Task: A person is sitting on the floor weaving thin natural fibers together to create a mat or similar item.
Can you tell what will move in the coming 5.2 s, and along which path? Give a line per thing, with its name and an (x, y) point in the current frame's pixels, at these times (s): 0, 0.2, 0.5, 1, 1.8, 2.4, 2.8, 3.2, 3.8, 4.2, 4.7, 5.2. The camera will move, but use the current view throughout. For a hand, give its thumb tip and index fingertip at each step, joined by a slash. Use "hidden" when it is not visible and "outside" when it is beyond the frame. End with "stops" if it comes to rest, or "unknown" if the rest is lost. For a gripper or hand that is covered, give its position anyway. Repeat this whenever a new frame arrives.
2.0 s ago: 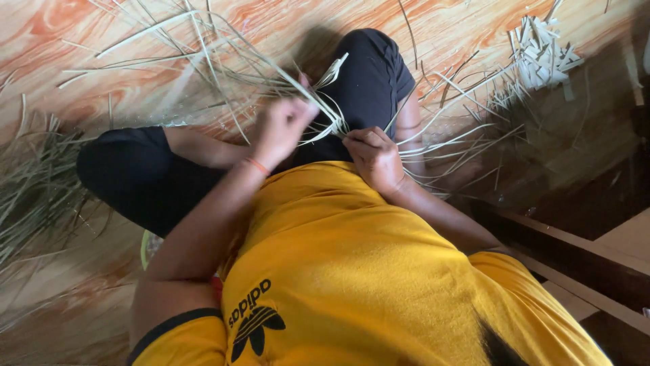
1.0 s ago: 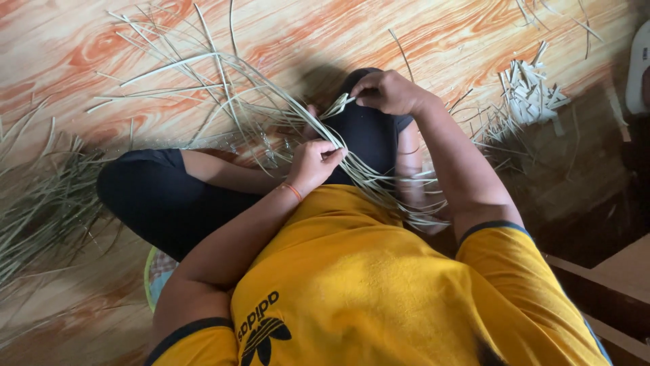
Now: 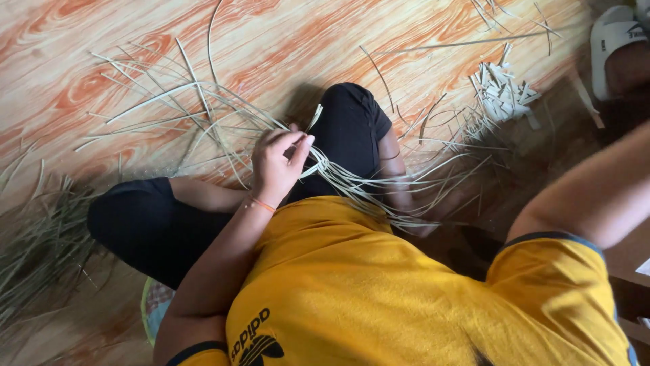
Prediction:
single pale fiber strip: (330, 122) (333, 123) (337, 126) (320, 139) (298, 150) (317, 154) hidden hidden hidden hidden hidden hidden
left hand: (311, 140)/(306, 140) (316, 132)/(311, 113) (333, 128)/(332, 101) (299, 137)/(315, 124) (268, 157)/(266, 163) (314, 161)/(314, 165) (313, 164)/(316, 161) (313, 164)/(317, 163) (316, 159)/(315, 169) (319, 159)/(322, 163) (320, 160)/(322, 164) (325, 167)/(327, 165)

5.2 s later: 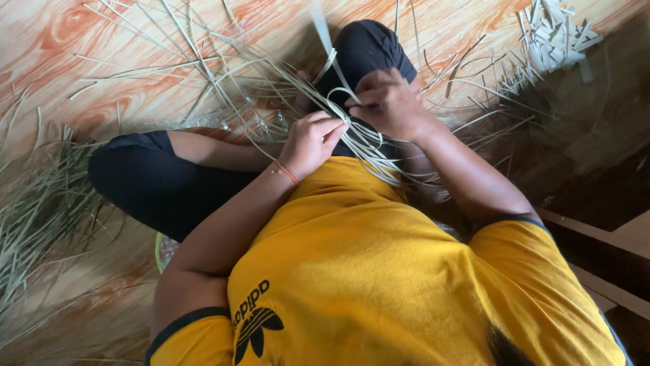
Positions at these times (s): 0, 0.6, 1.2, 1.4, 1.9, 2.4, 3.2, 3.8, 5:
left hand: (341, 128)/(343, 126) (339, 126)/(342, 127) (340, 122)/(336, 137) (335, 119)/(331, 135) (335, 123)/(331, 131) (333, 118)/(329, 124) (218, 64)/(225, 73) (327, 127)/(330, 121) (330, 115)/(319, 137)
right hand: (354, 111)/(353, 105) (349, 119)/(357, 115) (356, 123)/(368, 119) (354, 153)/(359, 147) (511, 52)/(535, 33) (336, 154)/(347, 116) (351, 147)/(345, 143) stops

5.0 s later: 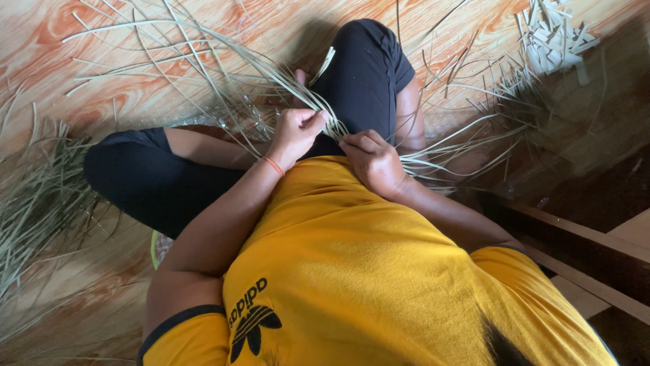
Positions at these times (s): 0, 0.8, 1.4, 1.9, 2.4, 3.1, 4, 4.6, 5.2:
left hand: (326, 114)/(315, 136) (327, 115)/(327, 122) (342, 122)/(330, 134) (331, 120)/(333, 126) (332, 120)/(334, 128) (331, 119)/(333, 126) (330, 108)/(326, 107) (326, 101)/(327, 103) (315, 128)/(309, 135)
right hand: (345, 144)/(341, 142) (342, 151)/(339, 147) (339, 153)/(339, 148) (342, 137)/(348, 129) (357, 123)/(354, 120) (345, 138)/(343, 134) (345, 147)/(341, 144) (344, 148)/(340, 144) (343, 142)/(340, 142)

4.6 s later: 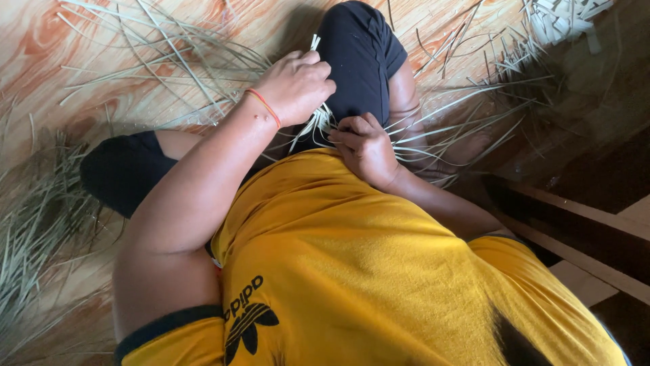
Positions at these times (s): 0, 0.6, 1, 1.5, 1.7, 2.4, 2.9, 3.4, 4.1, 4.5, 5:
left hand: (316, 92)/(317, 94) (305, 122)/(299, 129) (310, 122)/(313, 120) (316, 123)/(322, 121) (320, 124)/(326, 122) (317, 123)/(324, 118) (312, 119)/(321, 118) (321, 109)/(310, 127) (321, 121)/(321, 119) stops
right hand: (336, 141)/(331, 137) (335, 134)/(332, 135) (333, 134)/(333, 134) (338, 114)/(333, 104) (335, 123)/(329, 114) (336, 121)/(329, 113) (336, 123)/(331, 115) (336, 124)/(330, 117) (333, 106)/(326, 97) (314, 103)/(316, 100) (319, 105)/(319, 101)

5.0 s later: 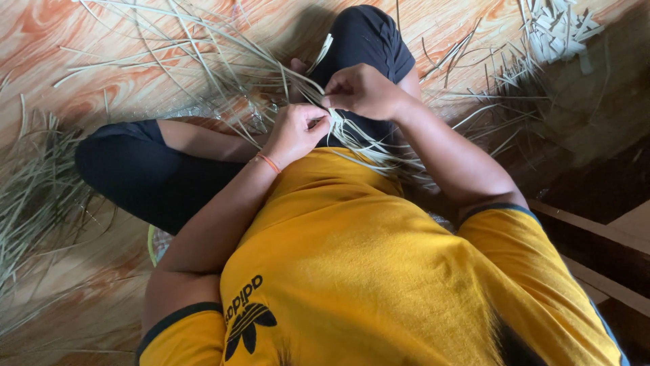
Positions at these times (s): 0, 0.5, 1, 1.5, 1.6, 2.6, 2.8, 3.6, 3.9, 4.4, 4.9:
right hand: (327, 107)/(327, 103) (327, 143)/(332, 140) (328, 143)/(333, 143) (337, 151)/(346, 147) (364, 131)/(373, 127) (353, 130)/(351, 119) (357, 120)/(353, 113) (339, 144)/(339, 140) (340, 145)/(339, 138) (343, 143)/(343, 137) (347, 139)/(349, 136)

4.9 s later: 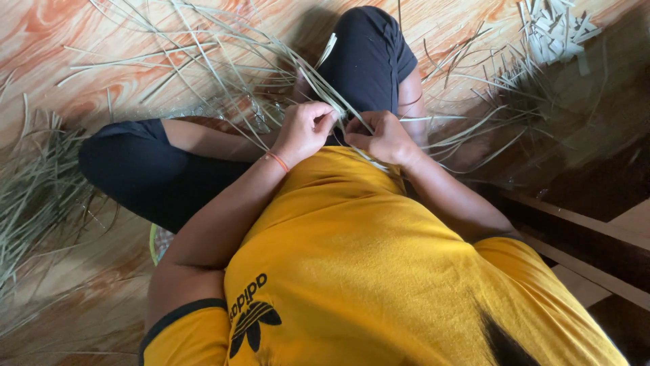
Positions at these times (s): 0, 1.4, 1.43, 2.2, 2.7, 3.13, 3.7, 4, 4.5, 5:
left hand: (333, 115)/(335, 122) (334, 122)/(334, 123) (335, 122)/(335, 123) (339, 117)/(332, 132) (336, 118)/(331, 129) (336, 117)/(336, 117) (334, 117)/(342, 110) (334, 119)/(339, 115) stops
right hand: (347, 139)/(349, 136) (330, 104)/(331, 100) (330, 102)/(332, 99) (342, 120)/(345, 117) (341, 135)/(344, 131) (354, 129)/(353, 125) (346, 133)/(355, 130) (349, 137)/(352, 131) (350, 139)/(353, 136) (343, 105)/(347, 116)

